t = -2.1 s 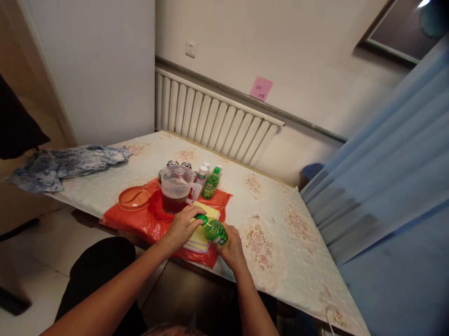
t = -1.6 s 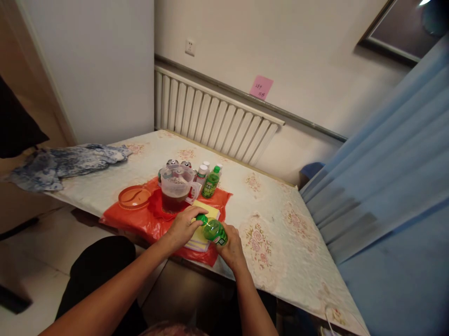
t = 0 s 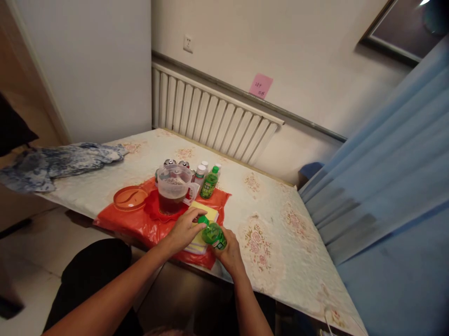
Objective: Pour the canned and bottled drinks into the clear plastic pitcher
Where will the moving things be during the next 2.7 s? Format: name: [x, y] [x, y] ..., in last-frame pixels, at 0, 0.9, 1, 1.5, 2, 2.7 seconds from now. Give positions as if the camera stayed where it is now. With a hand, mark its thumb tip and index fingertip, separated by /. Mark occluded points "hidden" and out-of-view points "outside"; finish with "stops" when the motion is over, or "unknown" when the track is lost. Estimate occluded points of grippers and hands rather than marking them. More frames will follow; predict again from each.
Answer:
green plastic tea bottle: [214, 235] [226, 197] [224, 193] [217, 193] stops
green bottle cap: [202, 220] [233, 181] [231, 178] [224, 180] stops
left hand: [203, 223]/[207, 214] [195, 227]/[197, 228] stops
right hand: [213, 243]/[214, 230] [223, 203]/[226, 195] [221, 199]/[225, 191] [213, 198]/[218, 190] [219, 202]/[226, 195] [217, 246]/[213, 241]

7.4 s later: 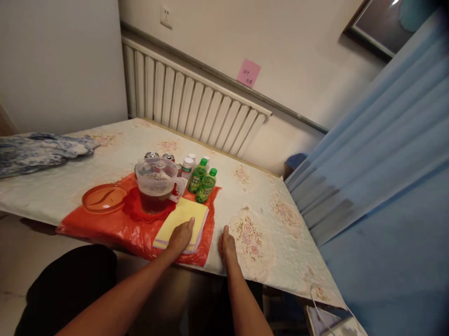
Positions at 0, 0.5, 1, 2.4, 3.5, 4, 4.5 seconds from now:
green plastic tea bottle: [206, 187] [206, 187] [206, 187] [195, 212] [193, 226] [190, 224] [190, 224]
green bottle cap: [213, 172] [213, 172] [213, 172] [203, 194] [202, 198] [178, 208] hidden
left hand: [192, 219]/[193, 231] [197, 227]/[195, 231] [189, 225]/[193, 225] [187, 227]/[191, 207] [178, 241]/[187, 218] [175, 240]/[184, 217] [174, 240]/[184, 215]

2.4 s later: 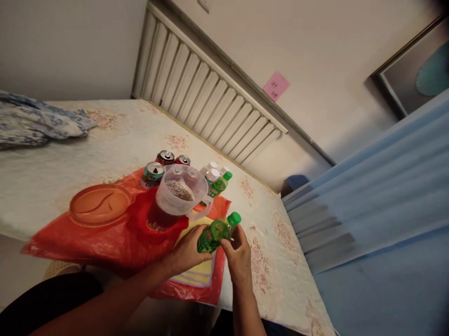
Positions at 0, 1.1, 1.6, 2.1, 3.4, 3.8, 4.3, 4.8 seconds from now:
green plastic tea bottle: [215, 234] [212, 252] [209, 250] [209, 249] [195, 248] [194, 248] [192, 222] [189, 206]
green bottle cap: [235, 218] [239, 227] [200, 230] hidden hidden hidden hidden [194, 237]
clear plastic pitcher: [177, 198] [177, 198] [177, 198] [177, 198] [177, 197] [193, 192] [244, 207] [245, 222]
left hand: [207, 254]/[212, 229] [199, 274]/[209, 243] [197, 275]/[206, 242] [196, 274]/[205, 238] [178, 277]/[197, 246] [172, 281]/[197, 243] [179, 249]/[196, 217] [178, 225]/[186, 202]
right hand: [221, 238]/[228, 220] [240, 227]/[242, 221] [200, 226]/[203, 230] [202, 226]/[205, 228] [209, 194]/[205, 212] [231, 185]/[232, 202] [286, 197]/[292, 214] [285, 202]/[292, 223]

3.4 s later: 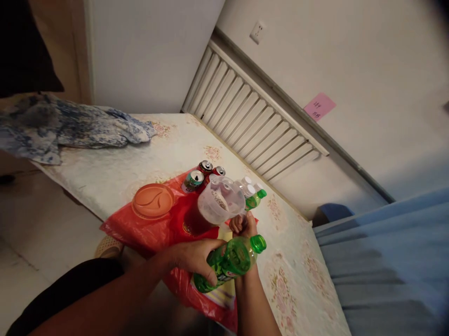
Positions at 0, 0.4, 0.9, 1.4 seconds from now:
green plastic tea bottle: [228, 261] [227, 260] [227, 234] [223, 216]
clear plastic pitcher: [216, 205] [234, 204] [287, 231] [286, 247]
left hand: [215, 288]/[231, 259] [211, 290]/[233, 257] [219, 259]/[233, 229] [215, 233]/[223, 212]
right hand: [249, 209]/[241, 227] [275, 205]/[273, 222] [342, 231]/[350, 254] [340, 237]/[347, 264]

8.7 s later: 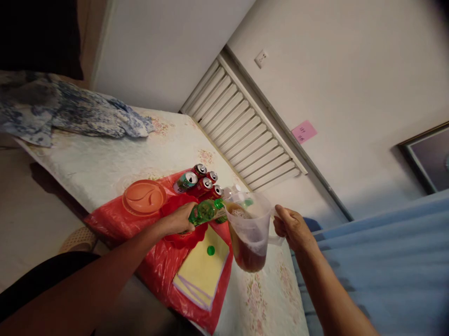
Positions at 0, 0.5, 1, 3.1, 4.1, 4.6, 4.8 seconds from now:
green plastic tea bottle: hidden hidden [201, 208] [222, 261] [229, 256] stops
green bottle cap: [210, 250] [210, 250] [210, 250] hidden [263, 246] [260, 248] [259, 248]
clear plastic pitcher: [249, 231] [248, 233] [240, 229] [206, 202] stops
right hand: [275, 204]/[284, 222] [275, 207]/[283, 226] [276, 218]/[278, 235] unknown

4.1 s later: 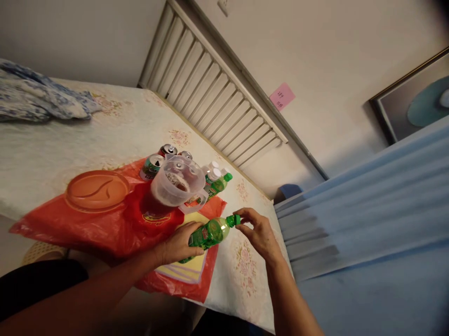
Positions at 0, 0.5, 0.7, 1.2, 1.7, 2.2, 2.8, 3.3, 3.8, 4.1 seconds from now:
green plastic tea bottle: [209, 234] [209, 235] [209, 236] [210, 235] [210, 235] [211, 241] [244, 216] [241, 208] stops
green bottle cap: [237, 219] [234, 222] [234, 223] [234, 222] [234, 222] [235, 231] [267, 208] [259, 199] [255, 201] [254, 199]
left hand: [200, 251]/[207, 227] [200, 251]/[207, 227] [200, 252]/[207, 229] [200, 251]/[207, 227] [200, 252]/[207, 228] [199, 258]/[209, 230] [200, 247]/[206, 235] [201, 249]/[205, 239] [199, 252]/[204, 241] [197, 253]/[203, 243]
right hand: [236, 224]/[235, 217] [232, 223]/[230, 219] [230, 221]/[232, 222] [236, 225]/[234, 210] [236, 222]/[235, 214] [206, 250]/[213, 235] [246, 217]/[249, 214] [241, 207]/[245, 208] [228, 214]/[233, 213] [225, 214]/[230, 213]

